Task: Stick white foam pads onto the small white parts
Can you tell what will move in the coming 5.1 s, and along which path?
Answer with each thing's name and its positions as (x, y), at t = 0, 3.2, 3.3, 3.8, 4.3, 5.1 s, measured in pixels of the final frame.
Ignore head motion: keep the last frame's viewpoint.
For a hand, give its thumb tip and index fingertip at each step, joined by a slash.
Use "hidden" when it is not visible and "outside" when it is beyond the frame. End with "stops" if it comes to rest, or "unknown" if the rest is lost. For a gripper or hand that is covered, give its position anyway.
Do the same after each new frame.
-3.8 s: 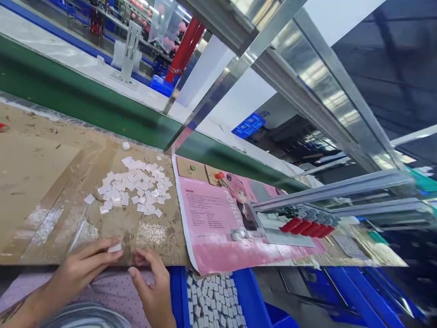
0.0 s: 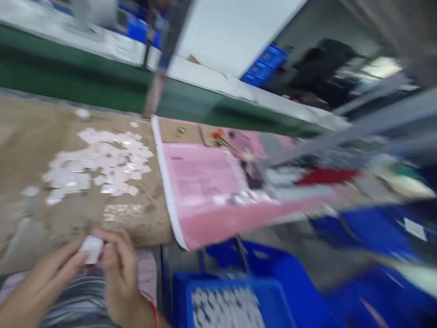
small white part: (91, 249) hidden hidden hidden (179, 265) outside
empty blue plastic tray: hidden (279, 316) (279, 316) (257, 304) (245, 295) (249, 291)
right hand: (100, 249)/(86, 232) outside outside (184, 285)/(191, 287) (158, 263)/(161, 264) outside

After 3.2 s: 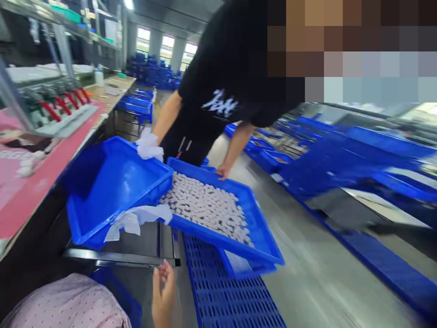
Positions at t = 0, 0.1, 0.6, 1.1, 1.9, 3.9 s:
small white part: hidden hidden hidden (58, 260) (112, 262) (1, 324)
empty blue plastic tray: (116, 190) (116, 190) (107, 199) (98, 206) (105, 199) (72, 226)
right hand: (163, 266)/(164, 260) (139, 255)/(148, 242) (93, 251)/(97, 244) (75, 277)/(78, 273) (148, 238)/(155, 226) outside/(4, 320)

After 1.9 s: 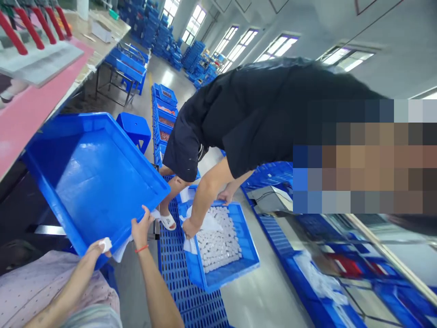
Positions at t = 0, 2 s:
small white part: (104, 244) outside
empty blue plastic tray: (96, 178) (76, 220)
left hand: (102, 240)/(107, 254) outside
right hand: (136, 218)/(143, 206) outside

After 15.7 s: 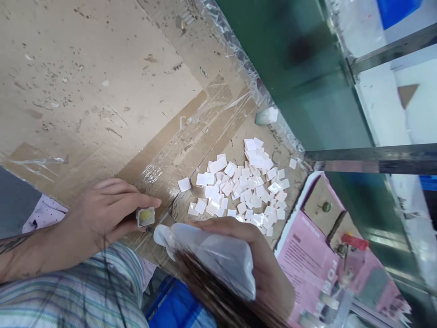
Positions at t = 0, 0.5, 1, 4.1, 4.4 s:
small white part: (145, 217) (145, 216) (145, 216) hidden (166, 241)
translucent glue bottle: (208, 255) (209, 233) (219, 224) (84, 37) (84, 37)
white square foam pad: hidden hidden hidden (159, 258) (166, 246)
right hand: (171, 245)/(200, 227) (168, 228)/(192, 213) (180, 219)/(201, 207) (153, 279)/(174, 277) (160, 277)/(179, 263)

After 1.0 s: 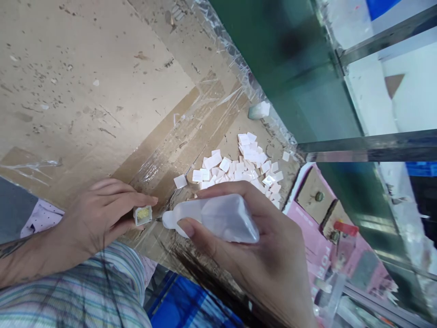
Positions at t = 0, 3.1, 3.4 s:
small white part: (143, 215) hidden (164, 239)
translucent glue bottle: (214, 219) (71, 37) (71, 37)
white square foam pad: hidden (158, 256) (164, 243)
right hand: (176, 216)/(196, 203) (153, 276)/(173, 272) (160, 273)/(178, 259)

